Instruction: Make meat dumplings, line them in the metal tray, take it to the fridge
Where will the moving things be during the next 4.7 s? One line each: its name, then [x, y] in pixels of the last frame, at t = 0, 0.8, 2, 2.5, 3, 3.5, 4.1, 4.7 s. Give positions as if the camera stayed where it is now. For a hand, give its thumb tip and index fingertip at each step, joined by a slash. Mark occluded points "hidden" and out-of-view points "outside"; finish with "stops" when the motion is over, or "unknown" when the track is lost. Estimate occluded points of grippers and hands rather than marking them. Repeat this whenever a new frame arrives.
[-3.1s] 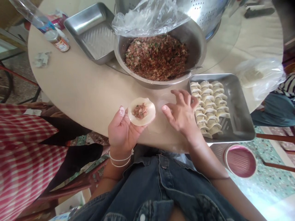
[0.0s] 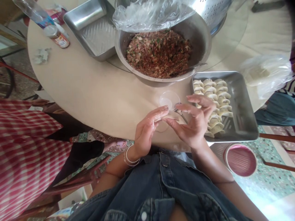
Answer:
meat dumpling in round wrapper: [162, 118] [157, 117] [155, 129] [162, 120] [160, 125] [160, 125] [162, 130] [160, 131]
left hand: [150, 120]/[166, 113] [172, 136]/[156, 102] [170, 129]/[173, 115] [155, 120]/[158, 115] [158, 124]/[158, 109] [159, 123]/[163, 122] [156, 113]/[175, 110] [155, 113]/[177, 114]
right hand: [167, 117]/[169, 107] [162, 119]/[160, 116] [159, 128]/[156, 128] [161, 150]/[168, 110] [164, 157]/[157, 120] [159, 152]/[170, 111] [168, 127]/[165, 119] [162, 133]/[162, 128]

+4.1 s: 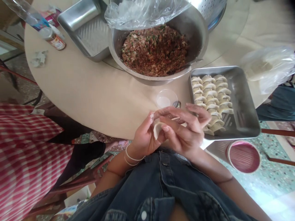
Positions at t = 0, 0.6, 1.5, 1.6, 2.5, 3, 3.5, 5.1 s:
meat dumpling in round wrapper: [158, 130] [156, 131] [225, 115] [225, 114] [229, 118] stops
round dumpling wrapper: hidden hidden [159, 120] [159, 120] [158, 118] [157, 116] [155, 117] [148, 126]
left hand: [152, 113]/[171, 109] [151, 112]/[173, 113] [144, 118]/[144, 112] [146, 119]/[145, 112] [153, 116]/[152, 113] [154, 119]/[153, 117] [151, 119]/[155, 116] [147, 126]/[148, 118]
right hand: [164, 126]/[161, 118] [159, 133]/[159, 127] [230, 115]/[226, 115] [229, 114]/[224, 115] [160, 124]/[158, 121] [158, 117]/[156, 114] [155, 116]/[155, 116] [156, 135]/[154, 120]

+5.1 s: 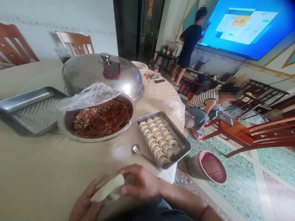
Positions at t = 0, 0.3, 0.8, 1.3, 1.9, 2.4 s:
round dumpling wrapper: [109, 188] [115, 184] [107, 183] [93, 180] [92, 173] [88, 174]
long-handled metal filling spoon: [129, 122] [129, 122] [129, 122] [121, 111] [104, 118] [106, 117]
left hand: [109, 188]/[111, 176] [108, 179]/[118, 177] [97, 181]/[111, 172] [84, 182]/[94, 175] [81, 177]/[90, 170] [79, 178]/[83, 175]
right hand: [120, 195]/[117, 175] [125, 170]/[122, 168] [136, 129]/[135, 117] [114, 110]/[117, 113] [96, 113]/[99, 120] [106, 107]/[108, 113]

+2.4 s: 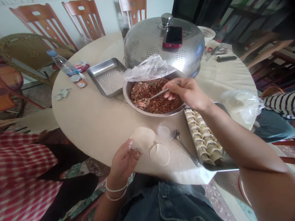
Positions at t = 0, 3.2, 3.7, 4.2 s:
round dumpling wrapper: [142, 139] [155, 141] [155, 140] [149, 138]
long-handled metal filling spoon: [158, 94] [191, 143] [184, 152] [174, 162]
left hand: [134, 139]/[138, 138] [145, 135]/[158, 128] [145, 136]/[155, 126] [139, 137]/[147, 126]
right hand: [165, 83]/[164, 90] [222, 161]/[216, 155] unknown

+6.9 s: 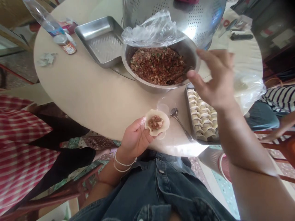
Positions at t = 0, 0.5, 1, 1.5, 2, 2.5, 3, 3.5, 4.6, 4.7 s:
round dumpling wrapper: [156, 122] [146, 117] [156, 118] [161, 125] [156, 123] [148, 118] [157, 123] [149, 118] [155, 120] [155, 119]
left hand: [145, 116]/[157, 112] [137, 115]/[145, 109] [147, 115]/[158, 111] [150, 119]/[162, 117] [146, 115]/[158, 115] [137, 113]/[147, 110] [146, 116]/[157, 115] [138, 113]/[149, 111] [141, 112]/[158, 110] [141, 112]/[158, 112]
right hand: [189, 74]/[195, 53] [159, 120]/[165, 111] [167, 128]/[160, 128] [173, 135]/[168, 134] [174, 139]/[165, 130] [166, 116]/[165, 110] [168, 130]/[156, 112] [166, 115]/[160, 107] [156, 141]/[147, 117] [155, 150]/[144, 123]

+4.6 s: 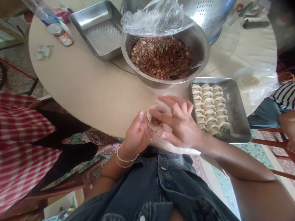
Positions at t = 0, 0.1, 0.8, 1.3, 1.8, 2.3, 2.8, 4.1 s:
round dumpling wrapper: [158, 118] [158, 117] [147, 114] [155, 117] [156, 117] [161, 121] [161, 121] [166, 125]
left hand: [142, 109]/[161, 108] [142, 109]/[162, 110] [126, 107]/[149, 104] [138, 108]/[161, 107] [137, 108]/[160, 106] [142, 109]/[166, 106] [145, 112]/[164, 109] [152, 112]/[172, 108]
right hand: [159, 141]/[150, 114] [158, 150]/[146, 121] [163, 111]/[169, 108] [151, 151]/[147, 123] [168, 149]/[163, 132] [171, 131]/[169, 134] [171, 143]/[164, 136] unknown

